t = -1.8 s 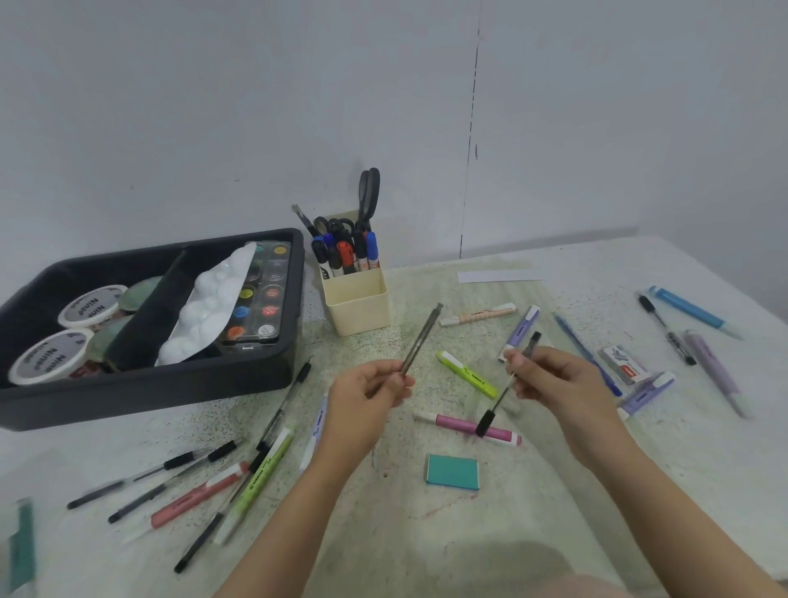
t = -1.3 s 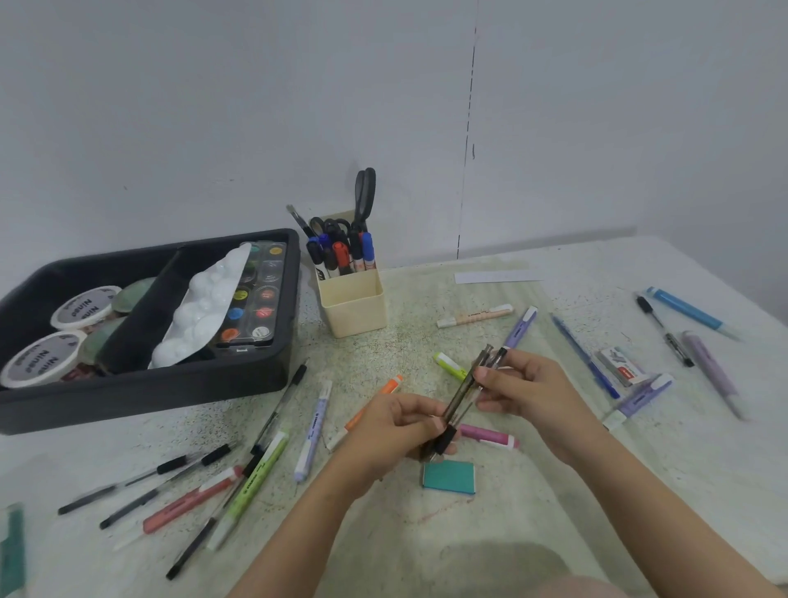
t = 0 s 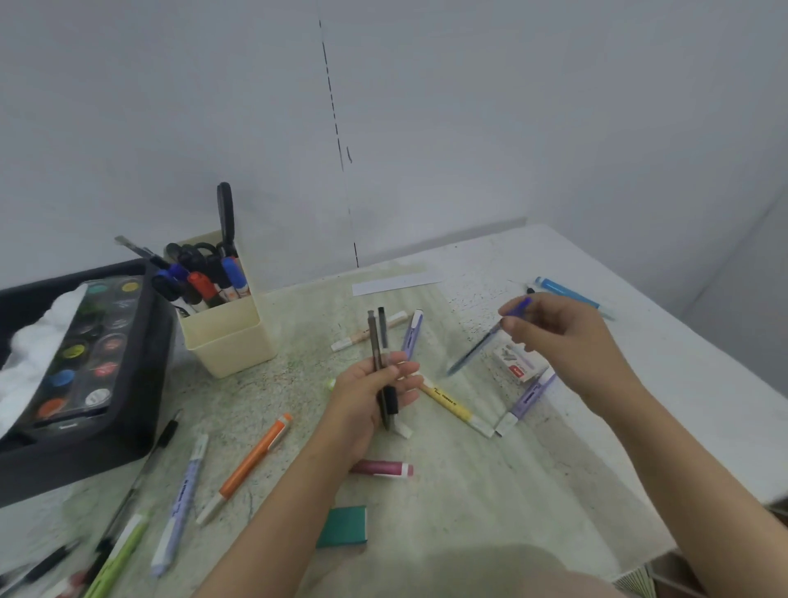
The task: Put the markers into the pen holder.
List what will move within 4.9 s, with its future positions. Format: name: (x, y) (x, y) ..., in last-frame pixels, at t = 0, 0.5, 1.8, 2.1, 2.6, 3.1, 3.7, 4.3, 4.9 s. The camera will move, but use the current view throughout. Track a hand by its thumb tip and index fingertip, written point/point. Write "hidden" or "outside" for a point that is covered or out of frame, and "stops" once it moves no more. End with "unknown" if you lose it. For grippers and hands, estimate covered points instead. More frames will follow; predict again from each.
grey ballpoint pen: (378, 369) (438, 379) (344, 410) (292, 421) (234, 423) (232, 274) (213, 294) hidden hidden
black capped ballpoint pen: (387, 366) (447, 378) (354, 412) (304, 417) (248, 420) hidden hidden hidden hidden
blue ballpoint pen: (489, 337) (458, 383) (360, 416) (307, 425) (249, 424) (236, 285) (225, 294) (234, 311) (229, 319)
black capped ballpoint pen: (542, 317) (542, 317) (377, 402) (323, 412) (252, 414) (244, 282) (231, 290) hidden hidden
left hand: (398, 370)/(410, 359) (455, 386)/(473, 377) (371, 416)/(384, 406) (317, 438)/(333, 421) (243, 439)/(266, 442) (198, 478)/(201, 443) (189, 479)/(200, 448) (181, 479)/(193, 450) (19, 569)/(39, 540)
right hand: (501, 318)/(498, 313) (497, 310)/(500, 308) (383, 394)/(357, 392) (311, 372)/(302, 366) (249, 380)/(241, 376) (245, 254)/(233, 249) (230, 269)/(213, 268) (226, 336)/(207, 329) (119, 509)/(116, 504)

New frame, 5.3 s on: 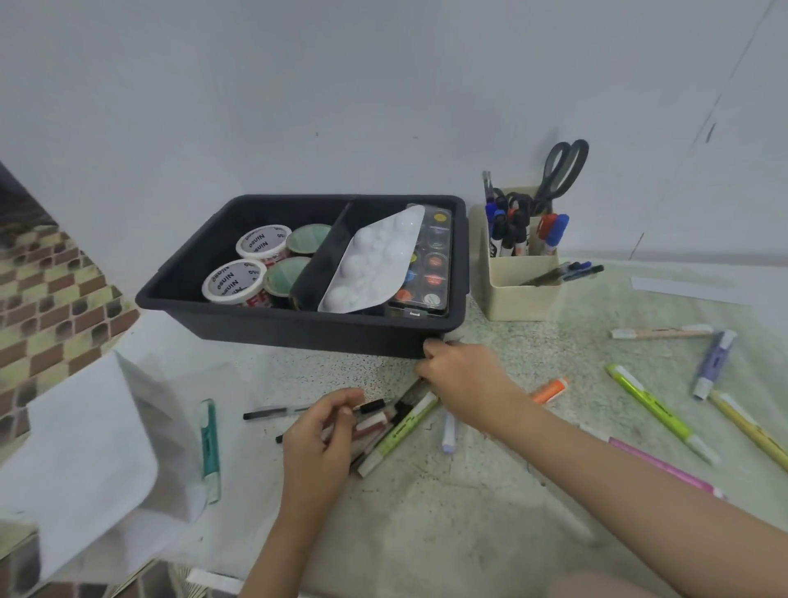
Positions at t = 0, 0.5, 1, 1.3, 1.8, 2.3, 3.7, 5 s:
black capped ballpoint pen: (419, 380) (369, 397) (276, 399) (276, 401) (272, 404) (253, 401) (292, 391) (516, 338)
black capped ballpoint pen: (379, 435) (379, 435) (366, 456) (367, 416) (284, 398) (262, 398) (300, 389) (531, 345)
black capped ballpoint pen: (335, 420) (335, 420) (335, 420) (335, 420) (335, 420) (336, 416) (313, 389) (540, 351)
black capped ballpoint pen: (295, 409) (295, 409) (295, 409) (295, 409) (295, 409) (295, 409) (314, 379) (557, 353)
left hand: (342, 408)/(365, 394) (379, 420)/(383, 388) (298, 397)/(307, 390) (287, 392)/(308, 377) (278, 389)/(293, 383) (269, 396)/(276, 378) (311, 380)/(321, 366) (510, 385)/(524, 389)
right hand: (465, 404)/(448, 396) (367, 389)/(365, 384) (400, 414)/(398, 411) (403, 414)/(395, 413) (350, 389)/(344, 393) (377, 403)/(371, 406) (348, 403)/(352, 416) (540, 326)/(515, 322)

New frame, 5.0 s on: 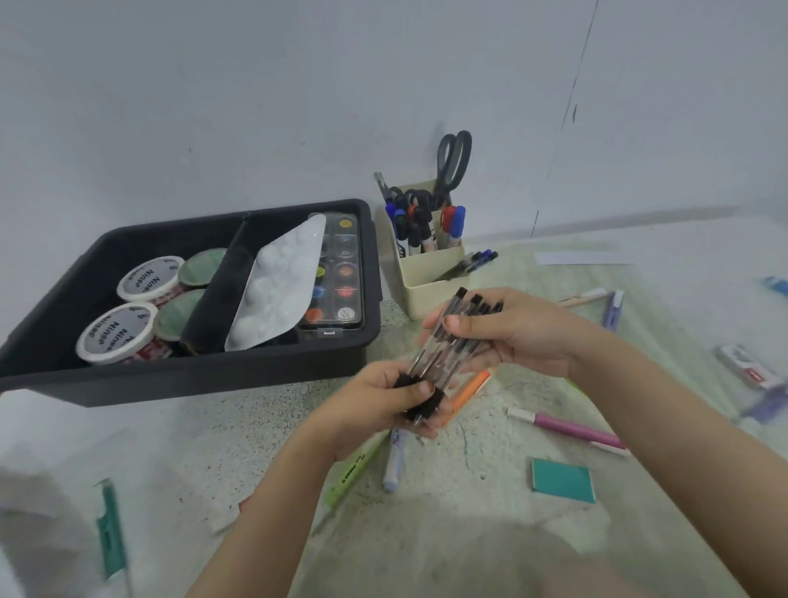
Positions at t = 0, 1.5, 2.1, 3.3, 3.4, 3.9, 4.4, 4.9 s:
blue ballpoint pen: (474, 261) (474, 261) (471, 262) (470, 255) (467, 257) (465, 260) (460, 264) (456, 265)
left hand: (433, 388)/(448, 388) (424, 283)/(394, 218) (446, 273)/(466, 244) (439, 275)/(451, 250) (440, 277)/(444, 239) (407, 276)/(437, 253) (418, 279)/(428, 240) (409, 273)/(405, 260)
right hand: (447, 327)/(424, 325) (487, 281)/(477, 246) (455, 278)/(454, 261) (460, 266)/(444, 251) (459, 271)/(442, 243) (466, 265)/(443, 242) (463, 281)/(447, 252) (465, 278)/(462, 251)

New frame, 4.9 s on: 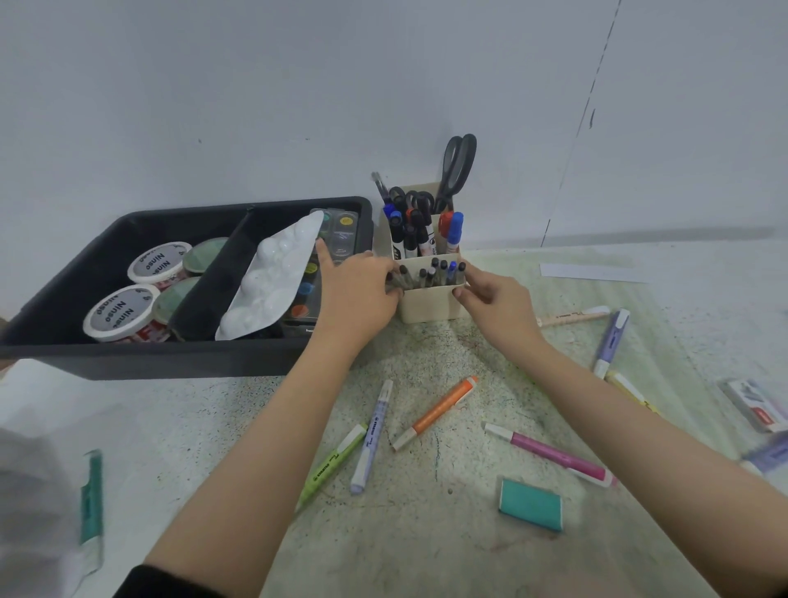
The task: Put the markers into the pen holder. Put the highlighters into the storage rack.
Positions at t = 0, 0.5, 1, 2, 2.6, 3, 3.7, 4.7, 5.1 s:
white storage rack: (31, 518) (31, 518) (31, 518) outside outside (57, 456) (412, 399) (526, 225) (514, 224)
left hand: (398, 278)/(397, 264) (390, 273)/(392, 270) (366, 310)/(365, 276) outside outside outside (355, 384)/(326, 229) (515, 228)/(520, 145) (494, 227)/(486, 137)
right hand: (457, 286)/(457, 258) (451, 290)/(452, 265) (441, 328)/(447, 293) outside outside/(3, 404) outside (403, 312)/(386, 241) (567, 166)/(552, 147) (543, 188)/(551, 133)

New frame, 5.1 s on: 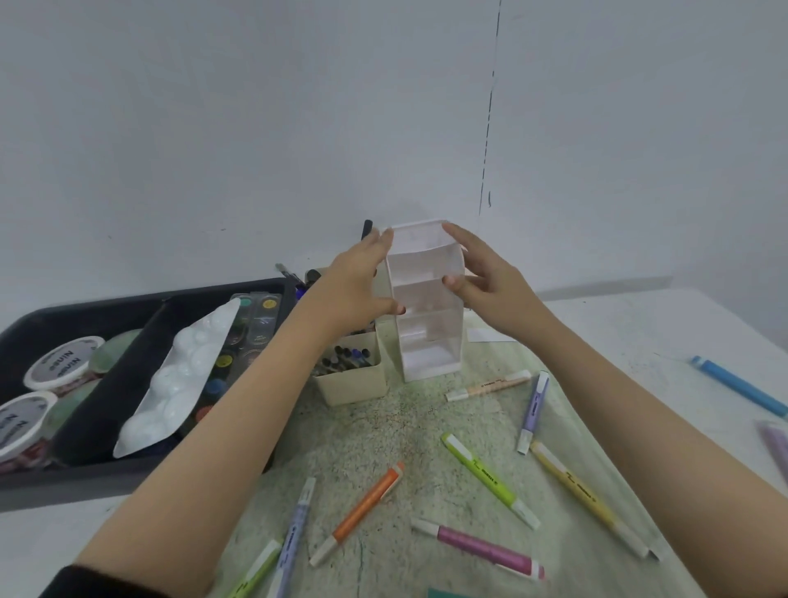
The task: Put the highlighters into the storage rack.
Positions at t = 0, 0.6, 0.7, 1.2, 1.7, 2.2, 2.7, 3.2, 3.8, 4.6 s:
teal eraser: (448, 594) (448, 594) (448, 594) (448, 594) outside (478, 579) (445, 452) (417, 378) (422, 367) (423, 349)
white eraser with red label: (667, 464) (667, 464) (667, 464) (667, 464) (667, 464) (667, 464) (677, 465) (500, 386) (443, 349) (441, 344)
left hand: (403, 308)/(388, 224) (401, 296)/(393, 227) (401, 293)/(392, 226) (398, 296)/(382, 228) (404, 498)/(425, 480) outside/(476, 564) (436, 473)/(446, 446) (417, 397)/(422, 383) (422, 380)/(422, 363) (436, 395)/(425, 347)
right hand: (440, 272)/(442, 222) (438, 302)/(445, 224) (437, 301)/(445, 224) (438, 299)/(454, 224) outside/(446, 565) outside/(477, 560) (683, 473)/(673, 445) (516, 388)/(510, 384) (445, 360)/(445, 349) (460, 389)/(451, 369)

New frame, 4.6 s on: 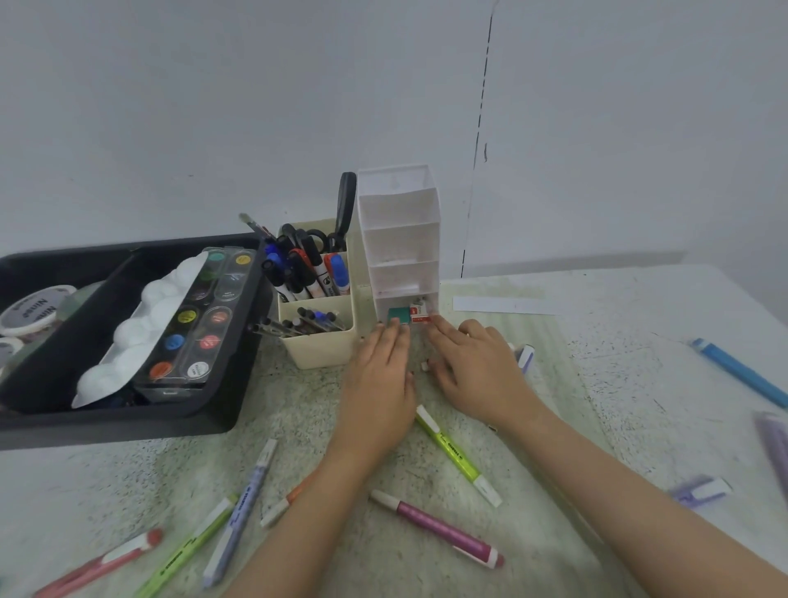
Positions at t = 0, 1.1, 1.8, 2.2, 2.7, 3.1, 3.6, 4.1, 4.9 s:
neon green highlighter: (457, 454) (458, 456) (405, 377) (357, 281) (341, 190) (351, 186) (361, 179) (412, 218) (416, 218)
purple highlighter: (524, 361) (517, 397) (518, 339) (461, 209) (436, 195) (430, 213) (427, 217) stops
left hand: (408, 364)/(401, 313) (453, 464)/(468, 422) (392, 400)/(403, 379) (347, 282)/(336, 258) (321, 178)/(290, 144) (335, 176)/(312, 141) (352, 173)/(330, 133) (412, 222)/(410, 207) (416, 207)/(418, 205)
right hand: (435, 360)/(430, 338) (542, 395)/(517, 386) (547, 341)/(545, 362) (476, 216)/(486, 201) (457, 187)/(458, 169) (429, 223)/(431, 213) (439, 216)/(428, 215) (439, 221)/(423, 217) (448, 224)/(422, 204)

